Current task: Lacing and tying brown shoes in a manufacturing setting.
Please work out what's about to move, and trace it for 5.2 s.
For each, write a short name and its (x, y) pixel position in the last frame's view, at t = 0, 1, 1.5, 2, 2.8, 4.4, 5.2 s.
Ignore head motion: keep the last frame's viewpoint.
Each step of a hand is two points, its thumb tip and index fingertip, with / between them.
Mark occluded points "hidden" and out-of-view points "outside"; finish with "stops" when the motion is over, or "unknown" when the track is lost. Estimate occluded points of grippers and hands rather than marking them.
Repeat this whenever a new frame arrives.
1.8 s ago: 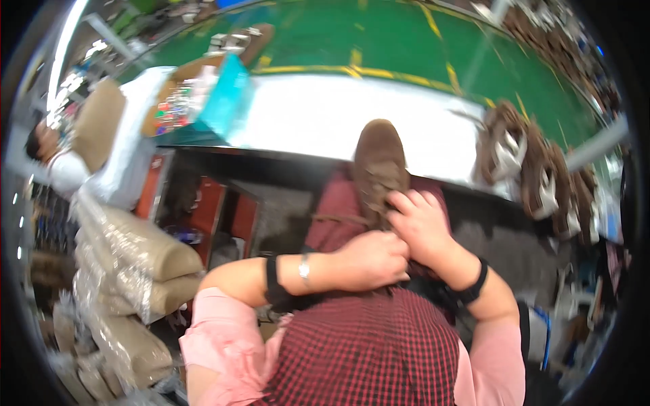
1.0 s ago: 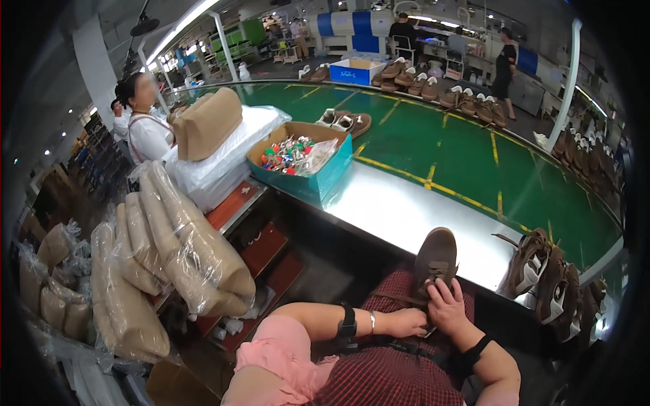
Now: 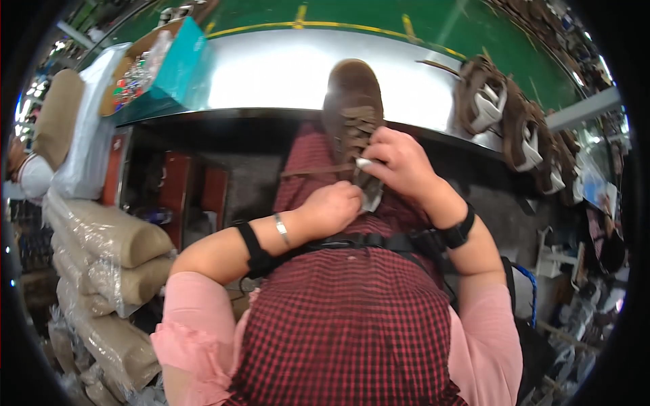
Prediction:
left hand: (357, 217)/(353, 208) (366, 219)/(371, 207) (373, 213)/(367, 203) (374, 210)/(370, 193) (356, 176)/(358, 172) (342, 161)/(336, 160) (348, 166)/(337, 164)
right hand: (367, 167)/(369, 158) (355, 170)/(339, 152) (363, 163)/(355, 147) (377, 175)/(373, 169) (377, 162)/(387, 130) (387, 167)/(393, 161) (376, 185)/(378, 171)

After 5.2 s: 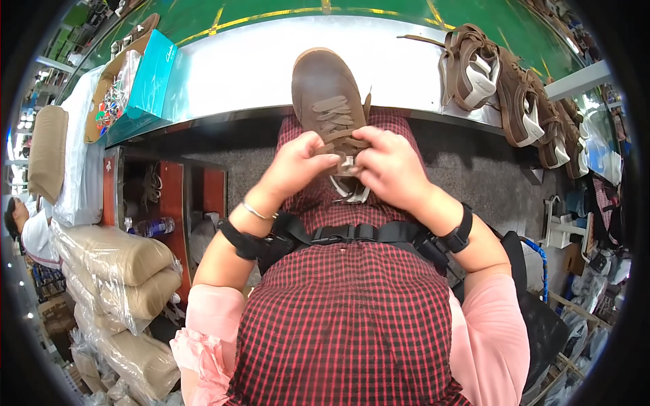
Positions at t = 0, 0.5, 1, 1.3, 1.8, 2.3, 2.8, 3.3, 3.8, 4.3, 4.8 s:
brown lace-up sneaker: (331, 118) (335, 120) (339, 116) (338, 120) (345, 115) (342, 127) (337, 120) (337, 116) (343, 123) (332, 120) (342, 120)
left hand: (331, 158)/(320, 156) (323, 169)/(319, 163) (287, 138)/(288, 141) (273, 152)/(272, 151) (220, 136)/(221, 157) (252, 156)/(249, 166) (275, 165)/(269, 148) (350, 167)/(355, 161) (351, 173)/(356, 170) (330, 171)/(333, 152) (330, 200)/(321, 205)
right hand: (363, 175)/(363, 160) (378, 160)/(384, 167) (404, 133)/(408, 143) (399, 142)/(405, 148) (384, 136)/(391, 140) (444, 117)/(434, 142) (408, 159)/(407, 149) (370, 164)/(378, 158) (370, 158)/(369, 139) (386, 174)/(382, 147) (400, 226)/(399, 220)

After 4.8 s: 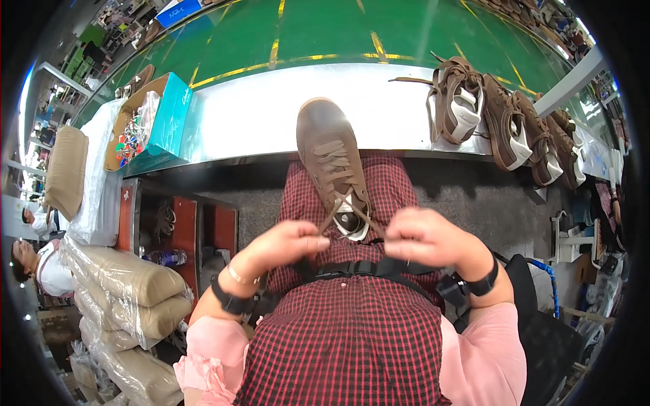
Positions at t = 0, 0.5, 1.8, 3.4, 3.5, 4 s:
brown lace-up sneaker: (333, 164) (323, 169) (326, 163) (287, 99) (285, 96) (291, 102)
left hand: (327, 237)/(320, 242) (320, 330)/(327, 317) (355, 234)/(355, 223) (292, 126)/(291, 125) (292, 125)/(290, 120) (294, 137)/(292, 132)
right hand: (388, 257)/(387, 252) (353, 232)/(344, 202) (345, 204)/(342, 197) (298, 103)/(297, 95) (299, 104)/(296, 97) (309, 108)/(310, 101)

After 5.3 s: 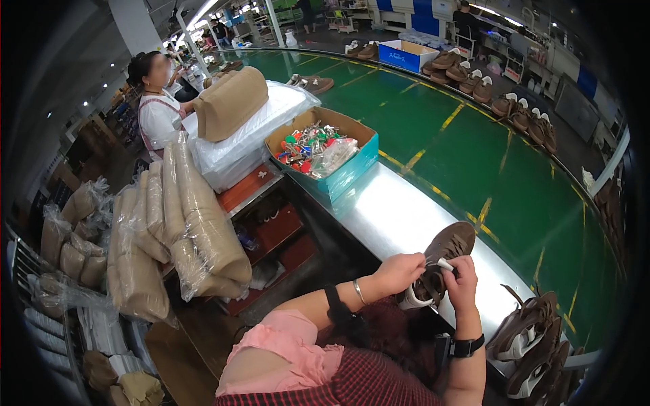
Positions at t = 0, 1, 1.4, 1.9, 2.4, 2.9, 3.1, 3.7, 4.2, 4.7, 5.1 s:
brown lace-up sneaker: (440, 262) (440, 260) (438, 262) (437, 262) (434, 258) (433, 260) (440, 261) (439, 261) (416, 223) (408, 232) (408, 232)
brown lace-up sneaker: (523, 328) (523, 328) (523, 328) (523, 328) (523, 328) (523, 328) (523, 328) (523, 328) (525, 325) (457, 308) (441, 315)
left hand: (423, 271)/(421, 267) (420, 296)/(423, 284) (432, 288)/(437, 276) (434, 276)/(432, 269) (428, 278)/(423, 276) (421, 277)/(425, 276) (426, 310)/(422, 295) (399, 306)/(409, 292) (396, 245)/(395, 240) (447, 298)/(454, 286) (366, 305)/(375, 299)
right hand: (446, 270)/(449, 264) (440, 268)/(445, 260) (437, 270)/(440, 260) (433, 267)/(437, 257) (434, 265)/(437, 254) (430, 264)/(433, 254) (431, 265)/(434, 256) (431, 308)/(438, 297) (505, 340)/(509, 336) (422, 355)/(424, 355) (391, 357)/(390, 353)

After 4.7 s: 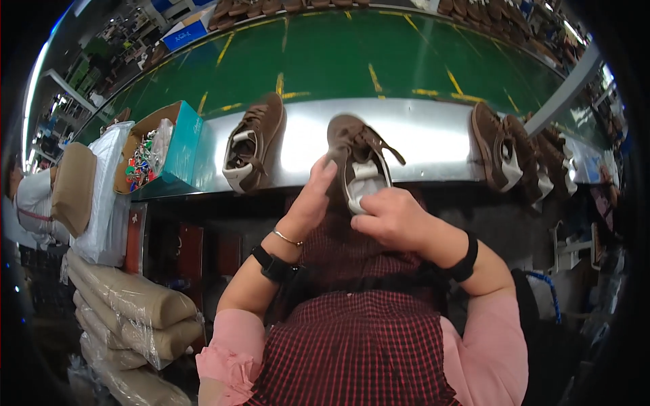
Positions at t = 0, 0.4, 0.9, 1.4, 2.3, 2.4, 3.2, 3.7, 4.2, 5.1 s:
brown lace-up sneaker: (359, 162) (361, 186) (352, 193) (349, 195) (350, 195) (348, 196) (348, 195) (346, 195) (347, 195) (346, 203)
left hand: (335, 161)/(339, 150) (276, 235)/(279, 223) (287, 249)/(285, 228) (317, 234)/(311, 231) (364, 312)/(362, 302) (359, 314)/(360, 305) (351, 294)/(349, 279) (277, 339)/(277, 328) (287, 284)/(285, 277) (383, 270)/(383, 277)
right hand: (367, 227)/(368, 224) (361, 256)/(357, 254) (367, 262)/(361, 259) (395, 234)/(396, 227) (376, 248)/(361, 241) (364, 281)/(354, 276) (427, 224)/(428, 210) (335, 167)/(329, 146) (386, 216)/(385, 211) (348, 336)/(336, 335)

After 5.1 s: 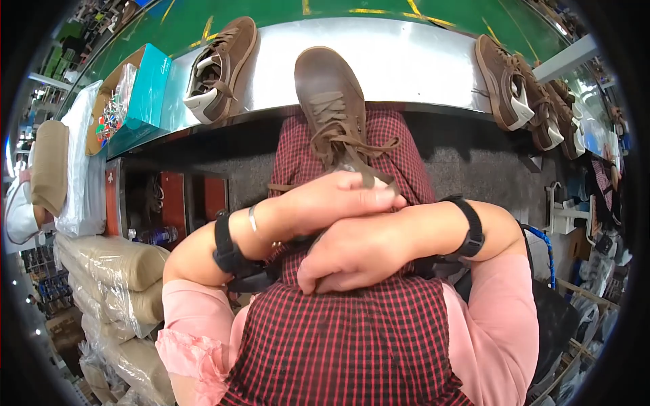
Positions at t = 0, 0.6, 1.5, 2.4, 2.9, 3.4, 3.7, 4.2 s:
left hand: (379, 203)/(379, 212) (315, 148)/(324, 160) (322, 169)/(331, 168) (318, 186)/(328, 185) (346, 208)/(348, 197) (355, 209)/(360, 198) (357, 204)/(353, 194) (359, 195)/(358, 176)
right hand: (335, 287)/(320, 285) (360, 222)/(357, 213) (358, 154)/(353, 142) (362, 164)/(364, 158) (381, 130)/(390, 129) (349, 157)/(349, 149) (340, 152)/(339, 143) (348, 155)/(350, 151)

